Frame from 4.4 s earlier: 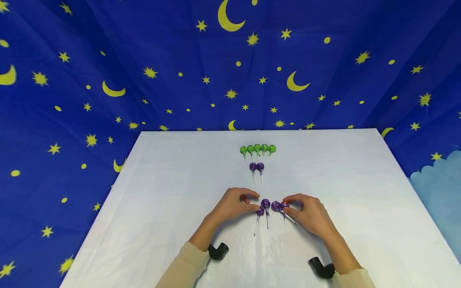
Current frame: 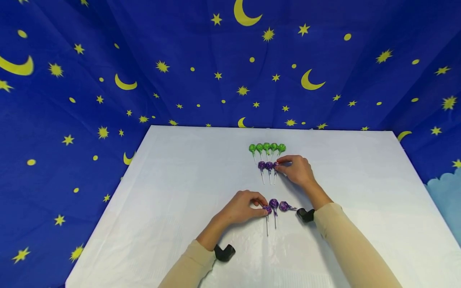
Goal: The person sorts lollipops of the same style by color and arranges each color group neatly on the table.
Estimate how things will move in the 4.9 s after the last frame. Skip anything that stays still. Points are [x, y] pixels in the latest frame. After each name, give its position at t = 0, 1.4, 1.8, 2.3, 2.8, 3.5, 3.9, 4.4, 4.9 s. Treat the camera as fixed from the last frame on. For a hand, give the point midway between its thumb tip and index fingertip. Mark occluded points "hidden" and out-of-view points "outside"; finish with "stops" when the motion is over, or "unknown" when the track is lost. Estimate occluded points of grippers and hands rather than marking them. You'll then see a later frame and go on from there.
purple lollipop: [267, 210] [268, 211] [268, 210] [268, 211] [268, 212] [268, 211] [267, 210] [264, 203] [264, 190]
left hand: [266, 210] [267, 210] [267, 210] [267, 211] [266, 212] [267, 211] [266, 210] [263, 202] [262, 189]
right hand: [275, 165] [280, 177] [281, 191] [283, 202] [280, 209] stops

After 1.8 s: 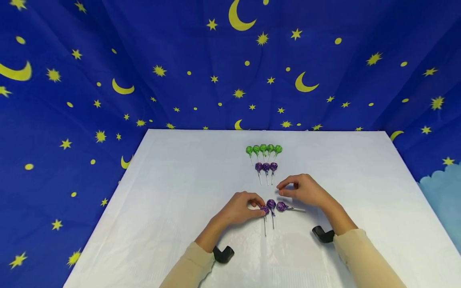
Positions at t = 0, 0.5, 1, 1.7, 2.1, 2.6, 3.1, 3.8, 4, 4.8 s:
purple lollipop: [265, 210] [265, 211] [265, 212] [265, 211] [265, 210] [261, 204] [261, 190] [253, 175] [252, 171] [252, 167]
left hand: [264, 211] [264, 212] [263, 212] [264, 211] [263, 210] [260, 203] [259, 190] [252, 174] [251, 170] [251, 167]
right hand: [278, 191] [280, 201] [277, 209] stops

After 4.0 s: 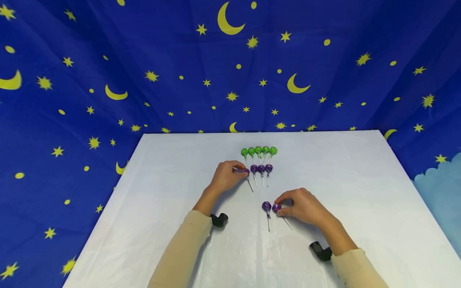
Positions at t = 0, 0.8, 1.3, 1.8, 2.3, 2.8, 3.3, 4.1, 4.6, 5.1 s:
left hand: [245, 172] [246, 169] [245, 167] [244, 171] [250, 183] [260, 202] [265, 208] stops
right hand: [274, 210] [274, 210] [275, 209] [274, 209] [275, 209] [275, 210] [275, 210] [273, 211] [273, 209] [274, 199]

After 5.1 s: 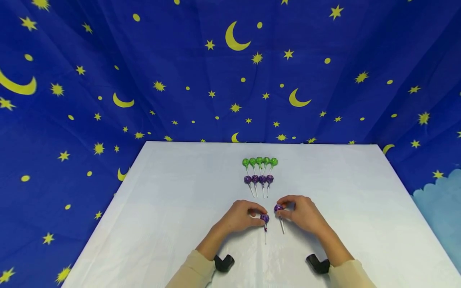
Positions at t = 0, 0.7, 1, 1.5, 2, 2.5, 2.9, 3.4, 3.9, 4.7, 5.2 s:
purple lollipop: [278, 210] [280, 191] [279, 187] [278, 181] stops
purple lollipop: [265, 218] [265, 218] [265, 218] [265, 219] [265, 218] [265, 218] [264, 216] [256, 204] [246, 193] [239, 180] [241, 178]
left hand: [265, 219] [265, 219] [264, 219] [264, 219] [264, 219] [264, 218] [263, 217] [255, 204] [245, 193] [238, 179] [239, 178]
right hand: [275, 209] [279, 190] [277, 186] [277, 181] stops

